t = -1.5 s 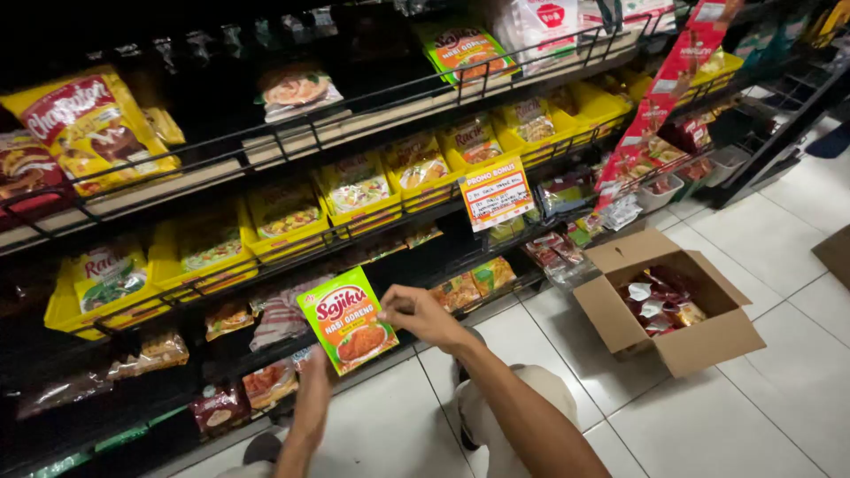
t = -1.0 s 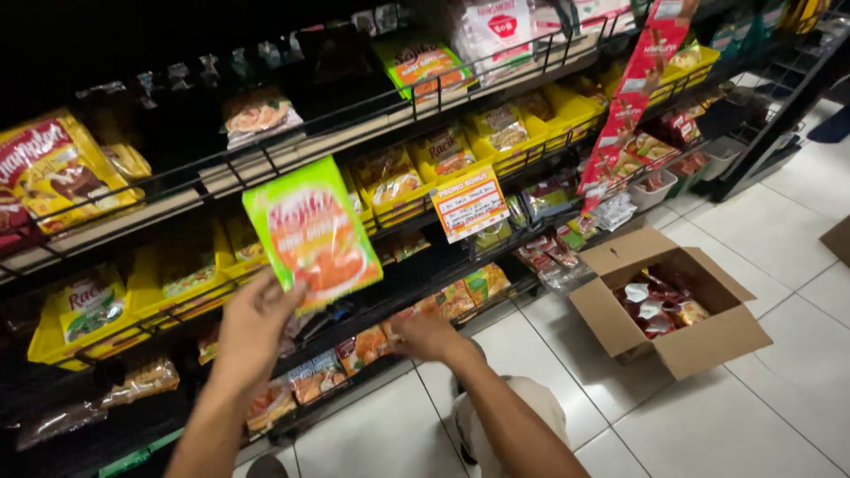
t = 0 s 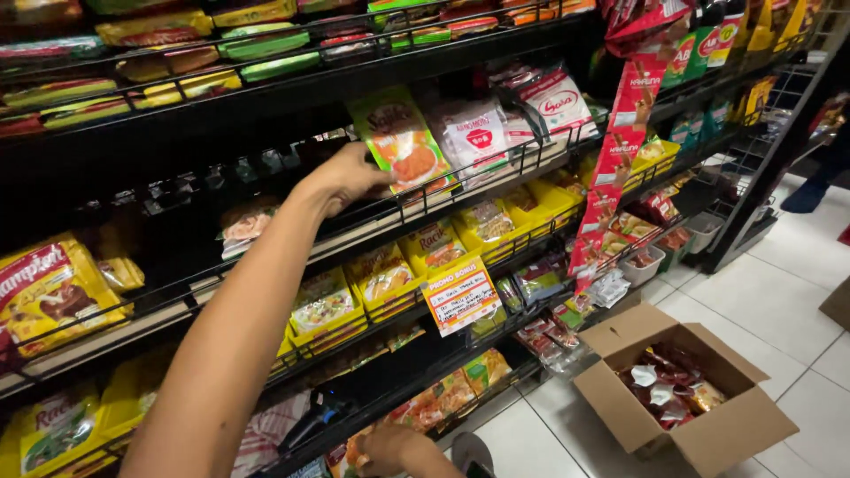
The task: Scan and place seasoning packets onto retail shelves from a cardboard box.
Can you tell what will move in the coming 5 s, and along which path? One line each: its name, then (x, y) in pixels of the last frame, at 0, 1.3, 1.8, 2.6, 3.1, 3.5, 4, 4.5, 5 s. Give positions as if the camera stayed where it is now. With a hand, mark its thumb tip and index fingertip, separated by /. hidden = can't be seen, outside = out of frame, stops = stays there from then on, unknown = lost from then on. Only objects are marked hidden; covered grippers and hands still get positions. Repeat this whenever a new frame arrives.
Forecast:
green Sajiku seasoning packet: (400, 141) (406, 167) (406, 165) (411, 166) (427, 171) (427, 171) hidden hidden hidden
left hand: (398, 172)/(397, 153) (423, 167)/(415, 190) (428, 169)/(412, 189) (425, 162)/(409, 194) (419, 172)/(407, 174) (277, 447)/(283, 411) outside outside outside
right hand: (364, 476)/(366, 448) (360, 473)/(359, 448) (360, 477)/(362, 451) (360, 477)/(362, 452) (354, 463)/(367, 439) (376, 417)/(382, 370) outside/(364, 460) outside outside

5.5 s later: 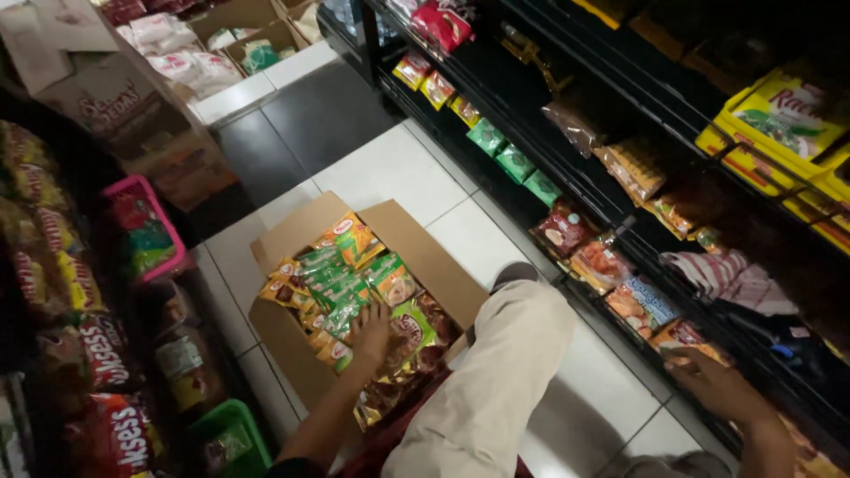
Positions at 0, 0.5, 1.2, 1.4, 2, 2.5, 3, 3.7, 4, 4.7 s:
green Sajiku seasoning packet: (405, 332) (400, 325) (631, 208) (634, 229) (632, 225) (636, 218) (628, 201) (633, 223) (642, 231) (651, 234)
black handheld barcode scanner: (776, 341) (776, 341) (776, 341) (776, 341) (775, 321) (805, 314) (842, 348) (695, 354) (659, 355) (665, 356)
left hand: (401, 338)/(382, 301) (398, 314)/(392, 306) (643, 199)/(660, 205) (655, 214)/(657, 228) (659, 203)/(654, 224) (661, 196)/(661, 216) (658, 185)/(654, 202) (663, 202)/(659, 227) (664, 214)/(663, 237) (681, 215)/(674, 237)
right hand: (671, 368)/(672, 355) (687, 359)/(690, 341) (745, 328)/(769, 308) (744, 316)/(775, 292) (743, 303)/(759, 296) (748, 326)/(762, 298) (807, 339)/(839, 317) (669, 397)/(707, 361) (638, 383)/(637, 385) (645, 388)/(646, 374)

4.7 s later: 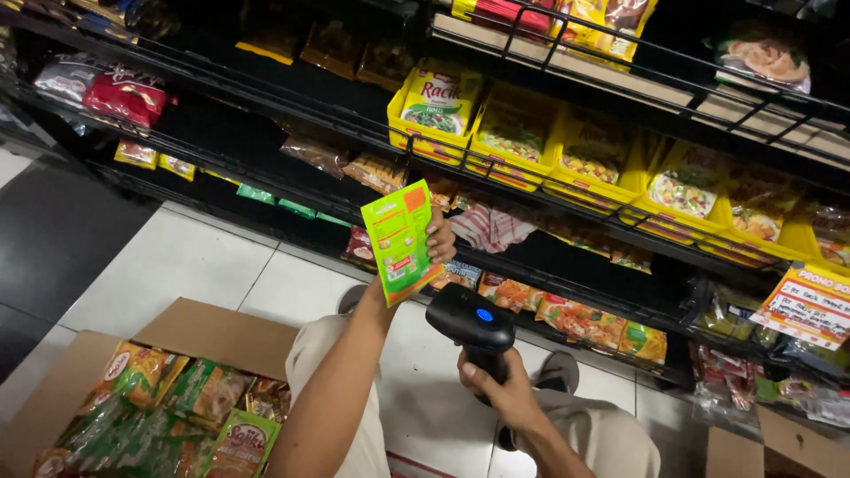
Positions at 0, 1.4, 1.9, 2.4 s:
green Sajiku seasoning packet: (404, 242) (466, 277) (520, 273) (783, 229)
black handheld barcode scanner: (473, 327) (554, 268) hidden hidden
left hand: (421, 214)/(427, 233) (439, 252)/(454, 256) (490, 281)/(493, 265) (747, 285)/(746, 260)
right hand: (465, 366)/(464, 352) (541, 281)/(569, 269) (555, 323)/(548, 321) (632, 327)/(596, 328)

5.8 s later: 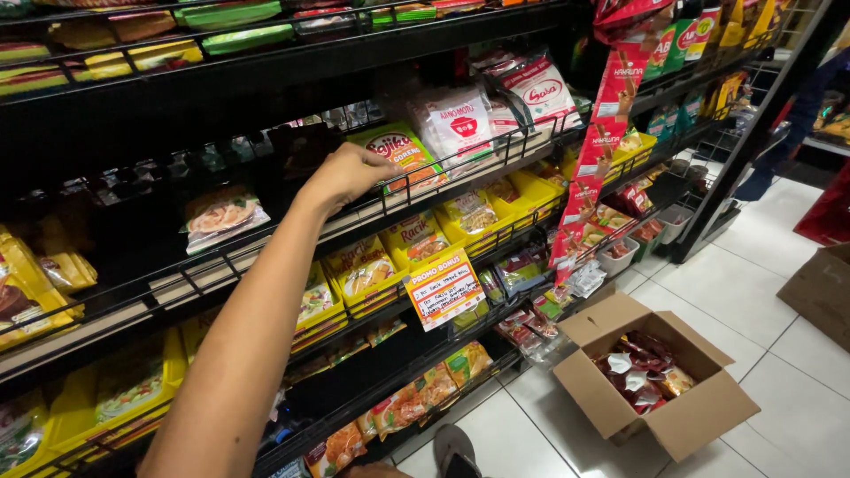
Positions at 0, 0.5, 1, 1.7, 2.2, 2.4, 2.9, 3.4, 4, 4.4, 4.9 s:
green Sajiku seasoning packet: (397, 157) (378, 180) stops
black handheld barcode scanner: hidden hidden (281, 428) (281, 428) (281, 428) (281, 428) (281, 428) (281, 428) (281, 428) (292, 417) (314, 398)
left hand: (398, 173)/(392, 168) (403, 236)/(433, 210) outside outside outside outside outside outside outside outside outside

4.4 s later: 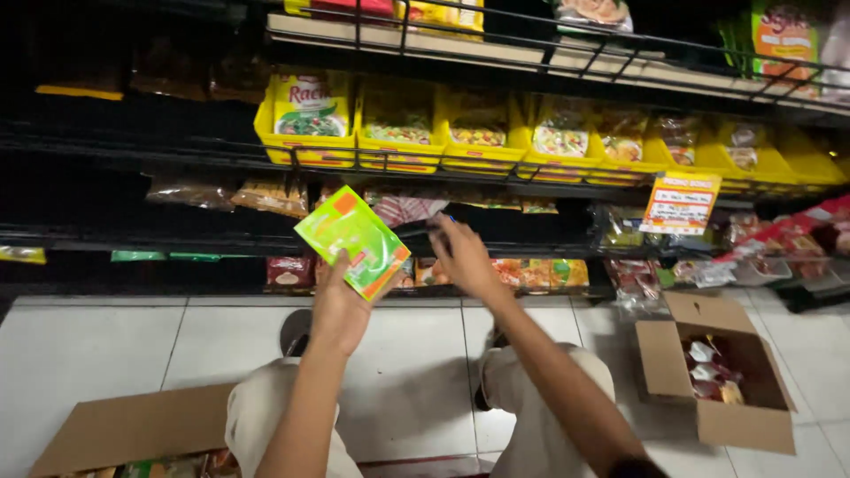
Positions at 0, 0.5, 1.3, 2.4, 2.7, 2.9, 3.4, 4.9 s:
green Sajiku seasoning packet: (352, 243) (372, 239) (401, 222) (407, 221) (408, 221) (394, 218) (356, 235) (804, 10)
black handheld barcode scanner: (432, 228) (436, 224) (446, 300) (437, 313) (436, 313) (455, 283) (476, 221) (435, 227)
left hand: (341, 254)/(356, 239) (380, 272)/(381, 239) (412, 257)/(402, 228) (416, 254)/(409, 230) (416, 251)/(410, 231) (383, 237)/(391, 231) (375, 248)/(383, 267) (820, 41)/(822, 24)
right hand: (429, 243)/(429, 228) (431, 205)/(440, 204) (457, 346)/(462, 337) (443, 362)/(449, 355) (444, 361)/(449, 355) (458, 332)/(461, 320) (470, 244)/(473, 216) (501, 259)/(495, 263)

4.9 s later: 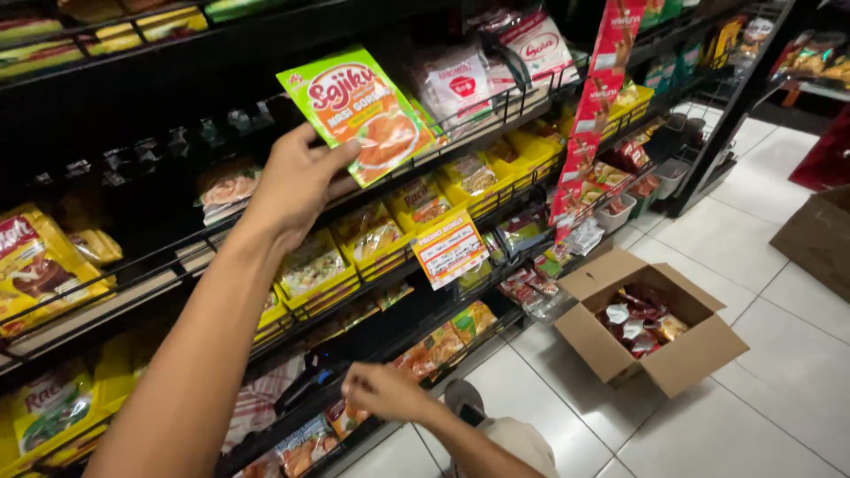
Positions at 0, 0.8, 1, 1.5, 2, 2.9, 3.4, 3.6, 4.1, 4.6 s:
green Sajiku seasoning packet: (356, 114) (395, 96) (400, 101) (403, 100) (404, 103) hidden hidden hidden hidden hidden
left hand: (354, 142)/(357, 125) (394, 127)/(389, 119) (393, 135)/(388, 122) (393, 139)/(382, 126) (392, 139)/(382, 126) (260, 471)/(244, 464) outside outside outside outside
right hand: (347, 386)/(350, 390) (366, 437)/(365, 420) (367, 438)/(362, 418) (366, 438)/(357, 417) (367, 439)/(359, 420) (373, 436)/(366, 422) outside/(353, 463) outside/(349, 477) outside outside

